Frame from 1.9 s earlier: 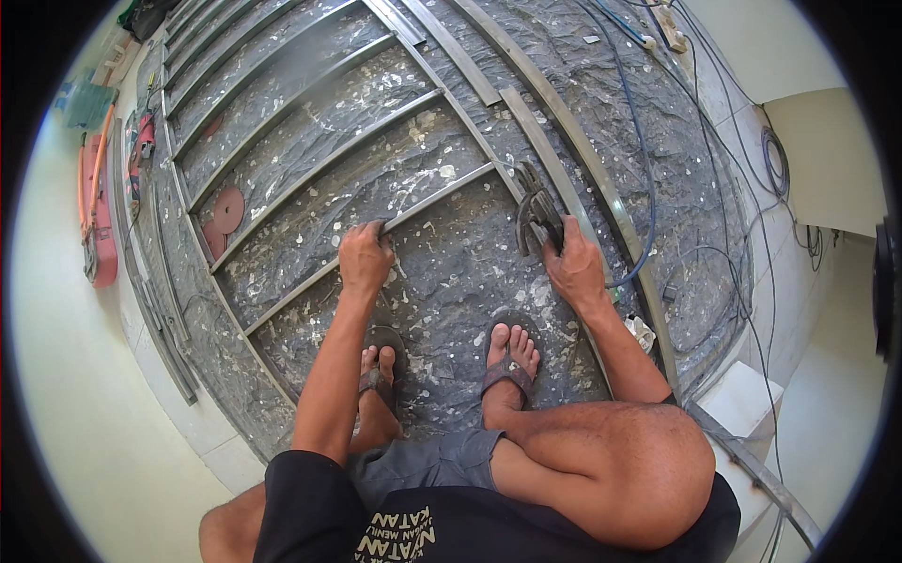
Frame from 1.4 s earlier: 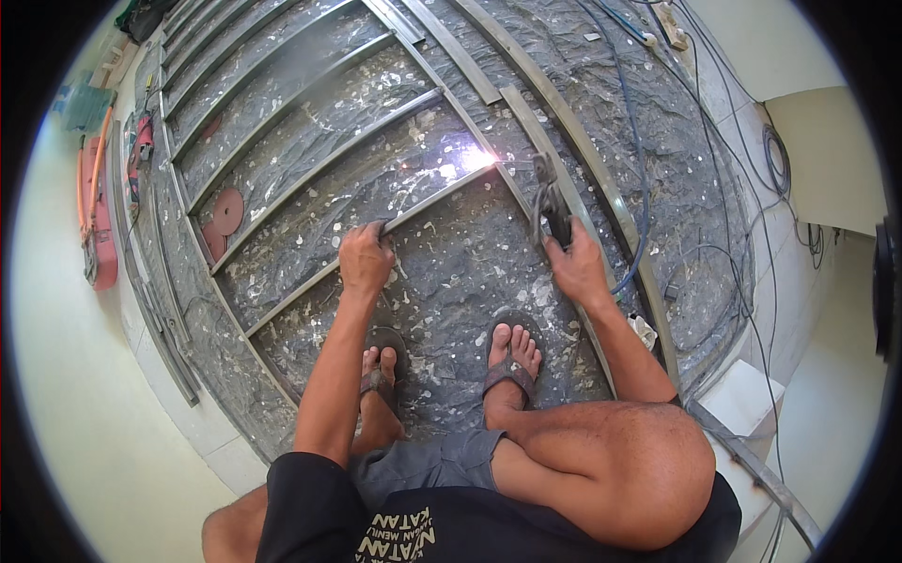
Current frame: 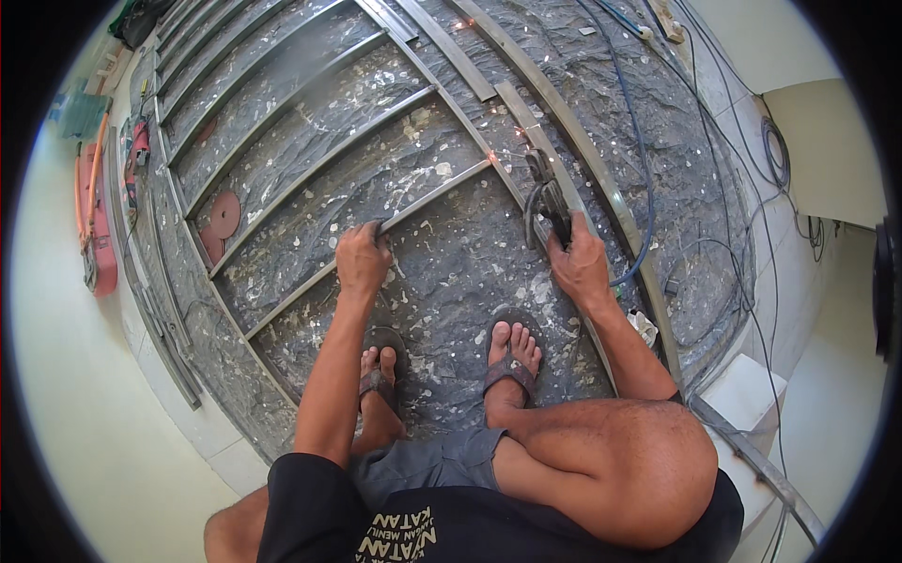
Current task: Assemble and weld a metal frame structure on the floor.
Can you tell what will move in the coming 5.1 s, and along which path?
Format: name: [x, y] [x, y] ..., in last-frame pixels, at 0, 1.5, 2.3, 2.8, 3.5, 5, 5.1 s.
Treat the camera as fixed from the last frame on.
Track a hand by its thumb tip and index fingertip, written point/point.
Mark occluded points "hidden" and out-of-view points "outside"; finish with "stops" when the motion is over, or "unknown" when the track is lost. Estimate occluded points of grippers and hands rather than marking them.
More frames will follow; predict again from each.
black welding electrode holder: [552, 203] [554, 203] [535, 217] [554, 199] [554, 203] stops

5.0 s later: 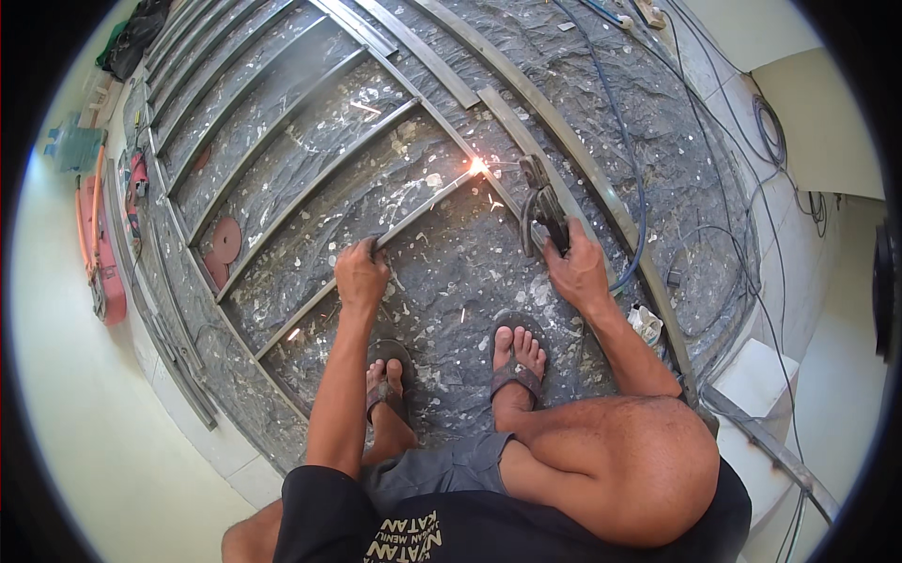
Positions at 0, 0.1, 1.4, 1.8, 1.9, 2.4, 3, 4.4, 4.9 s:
black welding electrode holder: [548, 208] [548, 210] [539, 212] [532, 222] [551, 214] [543, 231] [547, 200] [542, 232] [563, 244]
right hand: [549, 239]/[561, 224] [549, 241]/[562, 227] [543, 242]/[554, 230] [552, 241]/[563, 229] [550, 251]/[555, 240] [550, 266]/[559, 253] [543, 231]/[555, 221] [552, 262]/[568, 244] [556, 274]/[561, 267]

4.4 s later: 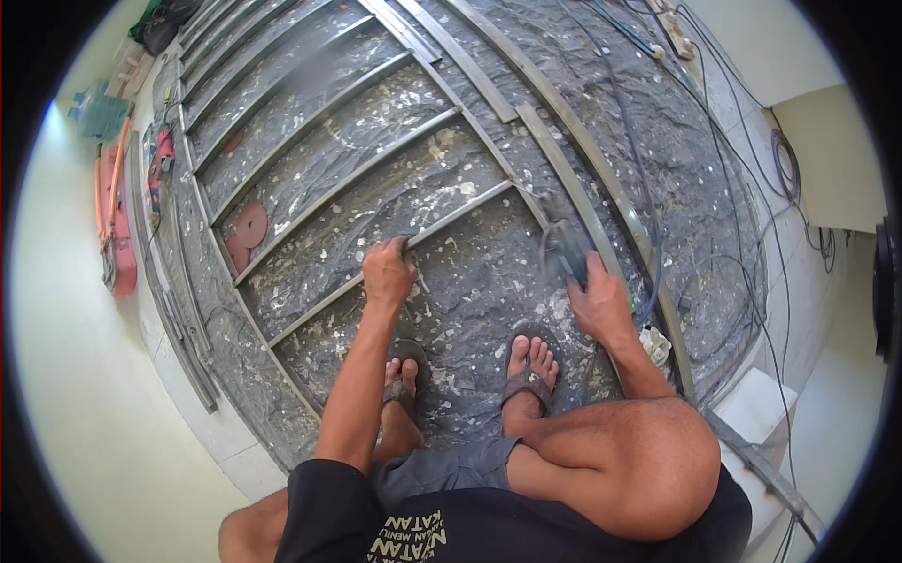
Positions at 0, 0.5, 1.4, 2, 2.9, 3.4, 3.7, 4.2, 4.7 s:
black welding electrode holder: [567, 248] [585, 261] [605, 222] [609, 215] [586, 224] [569, 222] [571, 222] [574, 232] [564, 259]
right hand: [573, 277]/[589, 261] [577, 289]/[580, 283] [605, 253]/[620, 242] [608, 246]/[621, 241] [583, 254]/[593, 249] [567, 249]/[578, 246] [570, 249]/[579, 243] [565, 264]/[572, 259] [561, 288]/[574, 277]

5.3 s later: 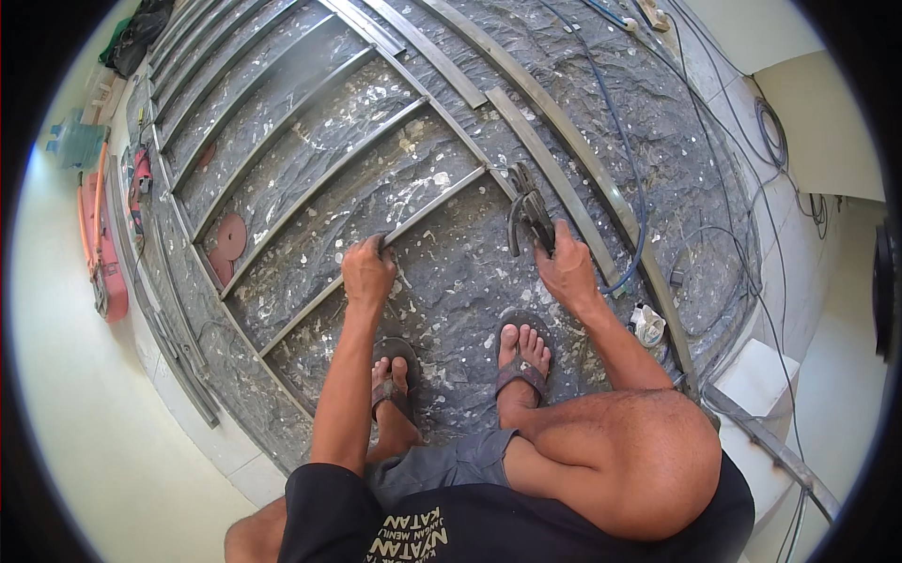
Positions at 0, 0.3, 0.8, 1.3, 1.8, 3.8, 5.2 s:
black welding electrode holder: [536, 211] [539, 224] [534, 210] [533, 211] [536, 229] [683, 146] hidden
left hand: [385, 249]/[381, 237] [387, 247]/[381, 237] [386, 249]/[380, 239] [385, 248]/[380, 237] [385, 249]/[381, 238] [345, 252]/[338, 239] [221, 63]/[218, 85]
right hand: [539, 245]/[552, 229] [542, 253]/[555, 242] [538, 244]/[551, 231] [537, 246]/[550, 234] [547, 263]/[562, 254] [668, 171]/[664, 171] unknown

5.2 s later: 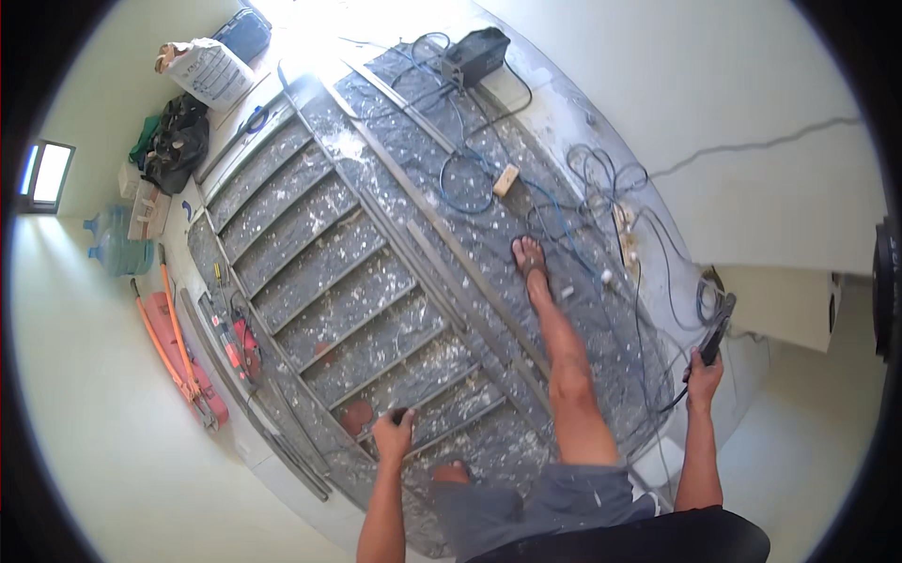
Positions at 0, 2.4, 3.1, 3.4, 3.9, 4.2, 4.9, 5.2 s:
black welding electrode holder: [715, 335] [683, 310] [565, 422] [575, 446] [534, 459] [539, 414] [535, 413] [530, 411]
left hand: [412, 406]/[405, 404] [454, 536]/[444, 538] outside [413, 526]/[408, 521] [429, 524]/[423, 518] [428, 457]/[421, 448] [427, 447]/[421, 433] [430, 437]/[424, 428]
right hand: [692, 346]/[697, 347] [673, 330]/[678, 330] [557, 441]/[564, 436] [574, 465]/[581, 458] [536, 476]/[538, 470] [539, 432]/[541, 427] [531, 424]/[539, 421] [527, 422]/[534, 419]

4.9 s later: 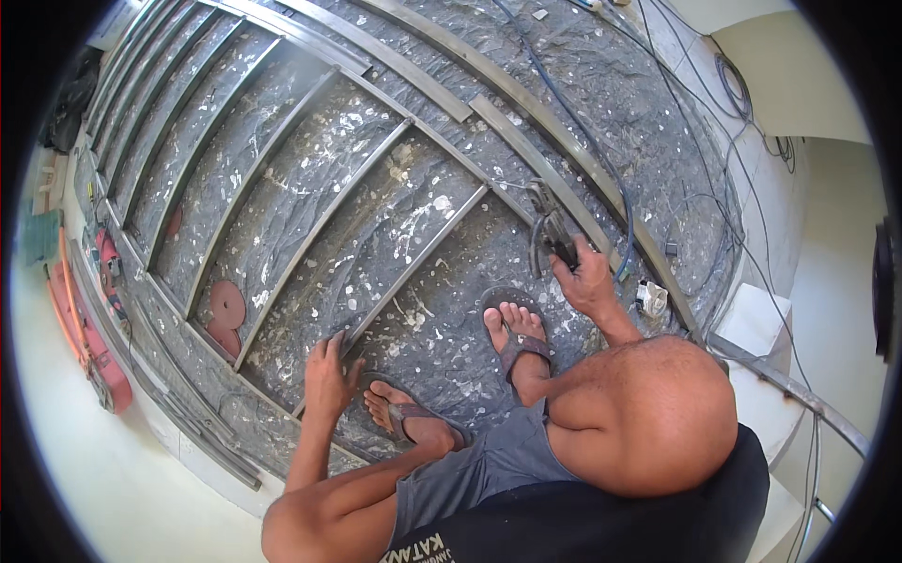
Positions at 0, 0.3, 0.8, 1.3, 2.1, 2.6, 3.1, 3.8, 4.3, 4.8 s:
black welding electrode holder: [555, 229] [543, 233] [540, 232] [538, 238] [539, 236] [539, 236] [540, 236] [538, 232] [536, 228] [531, 227]
left hand: [359, 361]/[340, 333] [363, 341]/[348, 323] stops
right hand: [554, 257]/[567, 247] [544, 259]/[555, 250] [541, 259]/[552, 249] [542, 263]/[552, 255] [542, 260]/[553, 254] [542, 266]/[553, 255] [543, 263]/[555, 256] [538, 260]/[550, 253] stops

